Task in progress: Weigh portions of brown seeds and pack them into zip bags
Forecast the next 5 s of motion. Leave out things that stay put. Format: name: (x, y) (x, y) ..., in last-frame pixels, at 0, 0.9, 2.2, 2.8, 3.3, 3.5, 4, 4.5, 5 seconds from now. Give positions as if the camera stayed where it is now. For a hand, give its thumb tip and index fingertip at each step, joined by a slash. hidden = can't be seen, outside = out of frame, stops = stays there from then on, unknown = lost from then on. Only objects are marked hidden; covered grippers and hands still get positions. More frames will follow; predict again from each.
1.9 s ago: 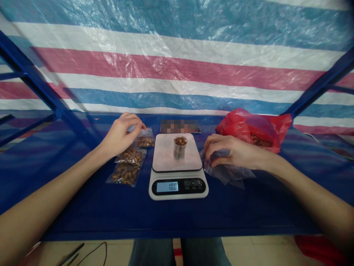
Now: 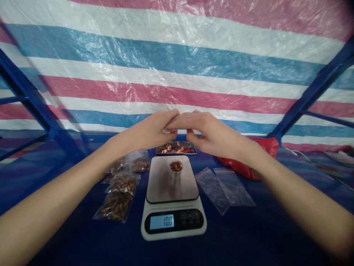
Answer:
small clear plastic cup: (176, 170) (173, 166) (147, 138) (201, 159) stops
small clear zip bag: (181, 133) (152, 152) (144, 150) (152, 148) (179, 120) (180, 114) (178, 116) (180, 117) (178, 119)
left hand: (174, 132)/(176, 131) (158, 151)/(157, 151) (163, 147)/(159, 146) (161, 136)/(161, 138) (180, 103)/(174, 114) (186, 100)/(176, 109) (176, 98)/(176, 109) (173, 101)/(173, 113) (179, 104)/(177, 111)
right hand: (189, 133)/(166, 137) (170, 173)/(172, 161) (154, 138)/(141, 138) (198, 158)/(202, 156) (179, 104)/(184, 122) (180, 96)/(185, 110) (184, 101)/(186, 113) (186, 102)/(188, 114) (182, 104)/(182, 113)

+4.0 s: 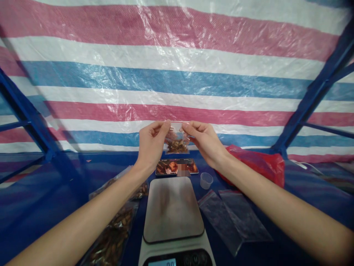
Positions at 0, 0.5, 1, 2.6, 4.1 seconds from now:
small clear zip bag: (176, 138) (178, 140) (176, 142) (126, 177) (130, 176)
red plastic bag of seeds: (253, 167) (253, 167) (253, 167) (250, 175) hidden
left hand: (173, 121)/(173, 131) (170, 123)/(171, 135) (176, 127)/(175, 133) (132, 161)/(130, 164) (120, 166)/(131, 161)
right hand: (181, 124)/(184, 135) (183, 124)/(186, 136) (179, 127)/(180, 135) (240, 161)/(235, 163) unknown

